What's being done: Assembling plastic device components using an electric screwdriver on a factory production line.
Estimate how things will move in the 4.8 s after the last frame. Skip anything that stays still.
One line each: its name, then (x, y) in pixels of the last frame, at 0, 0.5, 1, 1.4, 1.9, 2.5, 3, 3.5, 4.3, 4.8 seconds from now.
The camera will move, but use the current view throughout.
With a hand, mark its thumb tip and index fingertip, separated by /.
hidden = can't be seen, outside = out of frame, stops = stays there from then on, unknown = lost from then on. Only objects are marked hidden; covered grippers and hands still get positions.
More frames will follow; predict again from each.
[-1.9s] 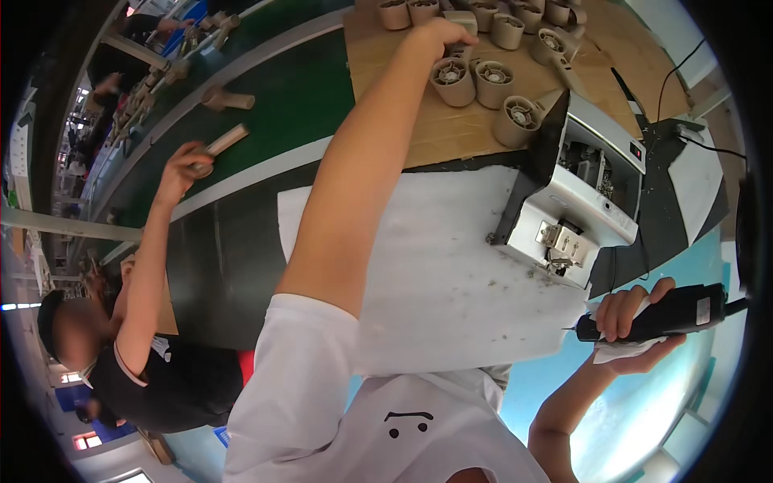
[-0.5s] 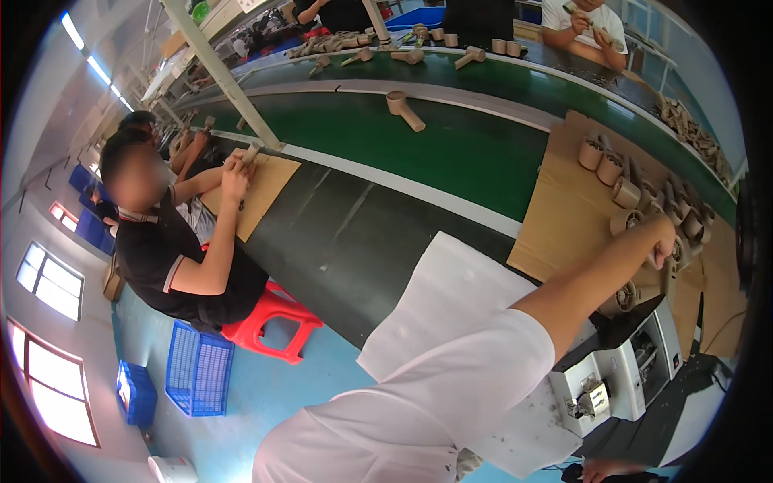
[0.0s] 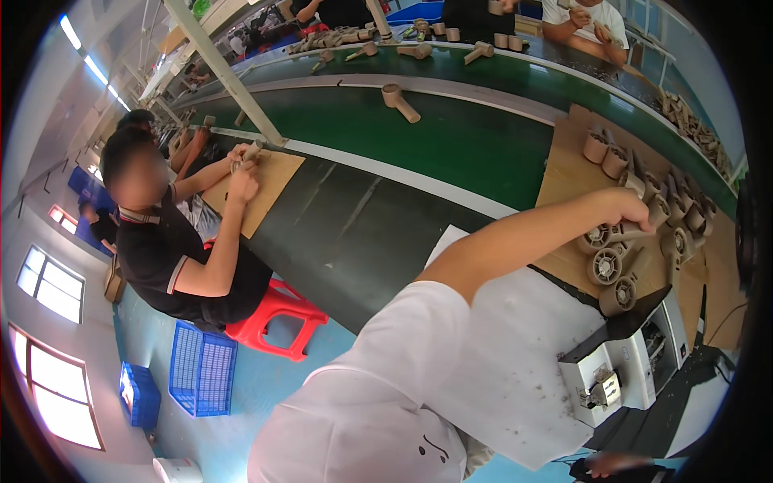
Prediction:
black electric screwdriver: (622, 472) (634, 470) (647, 440) (652, 433) (649, 424) (659, 408) (601, 422) (605, 408) (612, 403) (648, 422)
pair of beige handheld fans: (611, 243) (552, 302) (537, 314) (534, 303) (528, 311) (517, 320) (511, 321) (520, 326) stops
left hand: (651, 235)/(645, 232) (566, 341)/(597, 284) (555, 339)/(578, 295) (552, 320)/(567, 278) (557, 326)/(565, 300) (535, 352)/(545, 345) (526, 358)/(538, 347) (535, 363)/(547, 352) (545, 358)/(552, 350) (541, 355)/(544, 345)

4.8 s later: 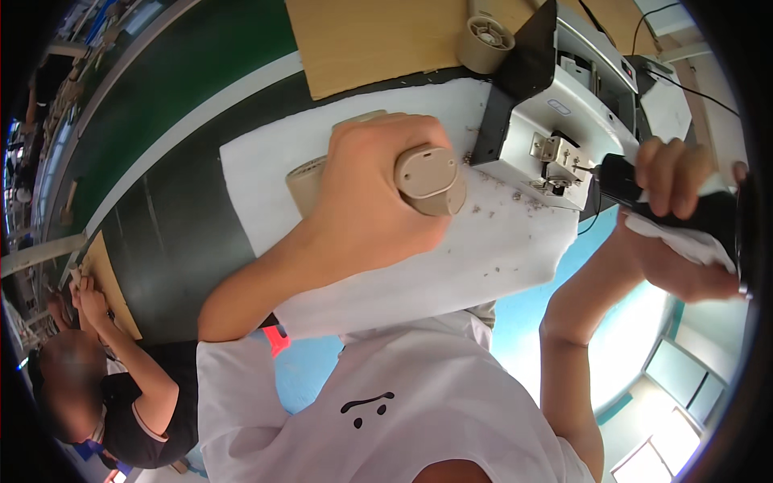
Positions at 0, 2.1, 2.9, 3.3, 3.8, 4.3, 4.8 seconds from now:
black electric screwdriver: (670, 199) (660, 184) (632, 245) (618, 229) (651, 209) (633, 154) (643, 274)
pair of beige handheld fans: (384, 173) (398, 179) (406, 186) (407, 185) (412, 192) (410, 186) (407, 193)
left hand: (440, 190)/(431, 179) (449, 198)/(449, 189) (454, 209)/(454, 197) (454, 211)/(457, 197) (461, 218)/(464, 208) stops
right hand: (725, 330)/(726, 192) (727, 267)/(696, 132) (713, 305)/(714, 235) (711, 297)/(708, 209) (714, 305)/(714, 189) (714, 221)/(661, 100) (705, 331)/(688, 292)

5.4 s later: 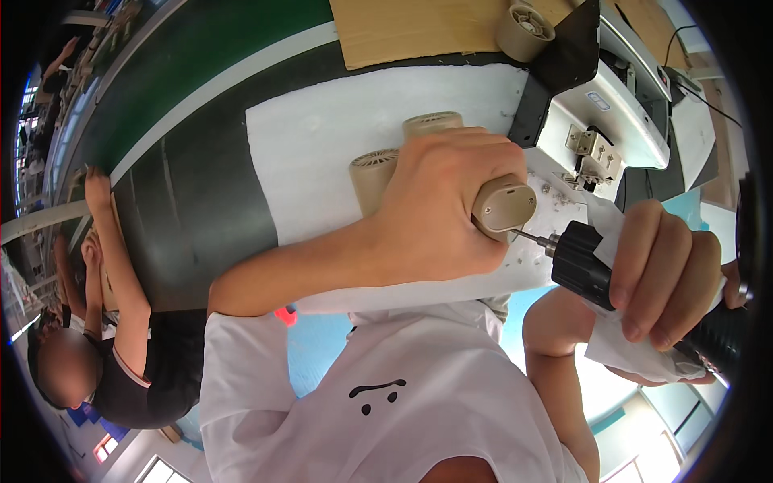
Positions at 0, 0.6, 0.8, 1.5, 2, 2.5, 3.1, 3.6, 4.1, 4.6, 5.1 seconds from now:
black electric screwdriver: (638, 293) (663, 254) (655, 250) (641, 258) (654, 250) (698, 275) (697, 225) (694, 233) (697, 214) (685, 248) (700, 243)
pair of beige handheld fans: (444, 182) (443, 180) (440, 177) (443, 178) (447, 172) (183, 19) outside hidden hidden hidden hidden
pair of beige handheld fans: hidden hidden hidden hidden hidden outside outside outside outside outside (434, 104)
left hand: (497, 212)/(502, 202) (492, 207)/(492, 201) (491, 206)/(493, 198) (491, 209)/(496, 199) (495, 201)/(495, 196) (232, 21)/outside outside outside outside outside (454, 133)/(469, 107)
right hand: (704, 356)/(705, 302) (721, 346)/(709, 280) (717, 335)/(738, 241) (711, 330)/(721, 250) (718, 324)/(731, 233) (718, 309)/(720, 244) (718, 245)/(703, 209) (693, 243)/(682, 206) (706, 235)/(690, 187) (708, 271)/(687, 231) unknown

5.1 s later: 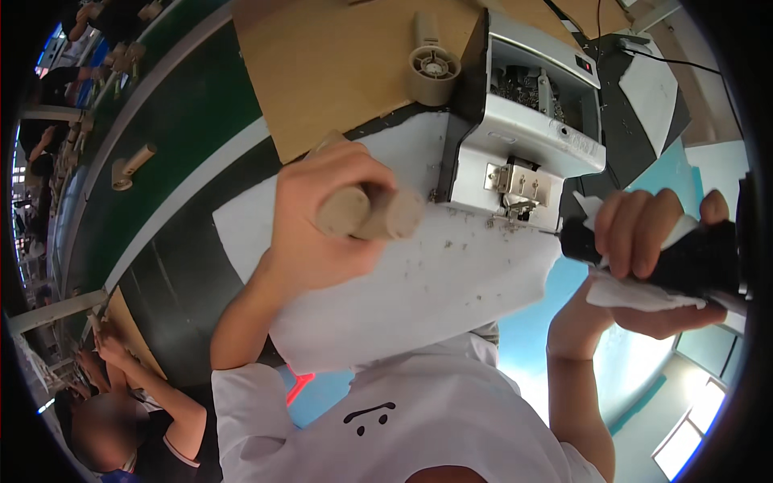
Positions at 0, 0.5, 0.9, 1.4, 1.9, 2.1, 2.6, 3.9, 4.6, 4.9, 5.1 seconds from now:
black electric screwdriver: (652, 251) (620, 219) (627, 199) (588, 317) (589, 284) (605, 286) (598, 269) (563, 303) (618, 209) (606, 173) (607, 250)
pair of beige handheld fans: (350, 193) (366, 214) (370, 223) (374, 230) (378, 232) (376, 233) (383, 234) (375, 232) (360, 230) stops
left hand: (373, 214)/(376, 191) (398, 244)/(402, 224) (403, 264)/(408, 229) (408, 269)/(410, 245) (411, 274)/(411, 248) (411, 273)/(410, 248) (413, 275)/(412, 250) (407, 268)/(404, 242) (406, 244)/(399, 236) (401, 243)/(393, 238) (395, 251)/(397, 235)
right hand: (706, 345)/(707, 198) (695, 310)/(653, 149) (707, 259)/(642, 136) (695, 397)/(679, 314) (699, 361)/(682, 264) (695, 374)/(686, 280) (699, 352)/(692, 244) (619, 320)/(605, 342) (711, 292)/(662, 149) (708, 221)/(623, 102) (706, 311)/(669, 243)

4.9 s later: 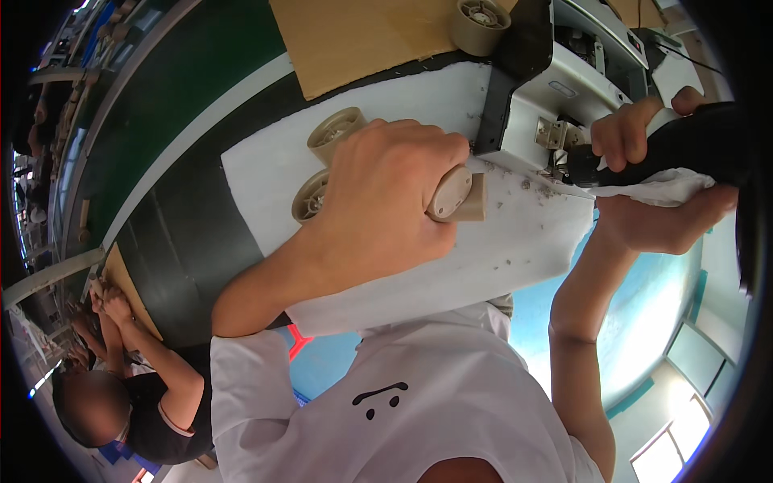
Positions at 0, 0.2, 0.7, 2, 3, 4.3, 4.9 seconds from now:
black electric screwdriver: (655, 151) (653, 225) (616, 232) (642, 155) (606, 275) (686, 232) (675, 255)
pair of beige handheld fans: (389, 178) (388, 179) (386, 177) (394, 180) (396, 181) (161, 102) hidden
left hand: (439, 193)/(435, 185) (432, 201)/(438, 184) (447, 188)/(434, 183) (442, 198)/(446, 184) (452, 192)/(443, 186) outside outside
right hand: (737, 220)/(677, 89) (731, 301)/(710, 229) (698, 347)/(677, 267) (727, 207)/(673, 101) (689, 344)/(689, 239) (717, 262)/(697, 213) (706, 283)/(681, 235)

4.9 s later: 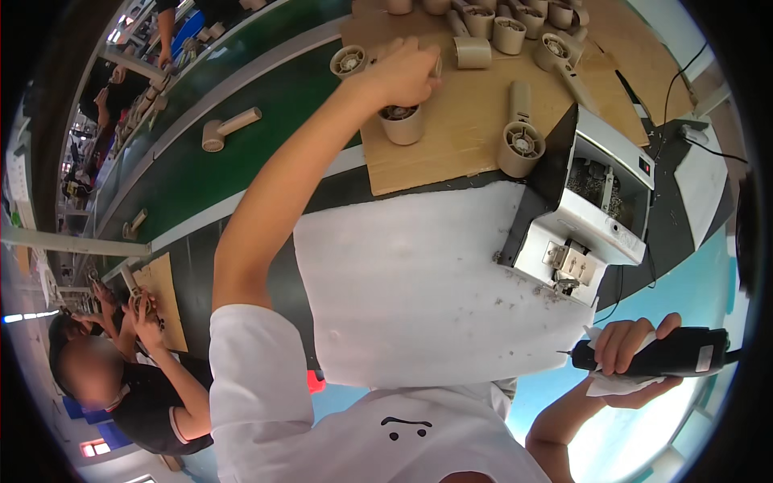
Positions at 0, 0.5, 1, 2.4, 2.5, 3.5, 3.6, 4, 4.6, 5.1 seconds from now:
black electric screwdriver: (652, 353) (651, 368) (647, 381) (619, 312) (620, 325) (632, 286) (632, 277) (632, 252) (601, 330) (558, 347)
pair of beige handheld fans: (386, 87) (367, 95) (351, 86) (439, 274) (438, 275) (440, 269) (442, 266) (439, 271) (443, 269) (443, 277)
left hand: (433, 82)/(428, 55) (401, 85)/(372, 68) (393, 85)/(377, 52) (476, 288)/(482, 276) (476, 288)/(482, 277) (472, 281)/(474, 264) (470, 277)/(472, 259) (473, 285)/(479, 270) (483, 290)/(489, 275) (487, 292)/(492, 283)
right hand: (680, 375)/(661, 335) (675, 388)/(657, 348) (671, 400)/(655, 363) (678, 384)/(677, 278) (675, 390)/(676, 291) (690, 378)/(681, 256) (696, 357)/(672, 231) (701, 283)/(652, 206) (623, 428)/(619, 395) (607, 436)/(599, 310)

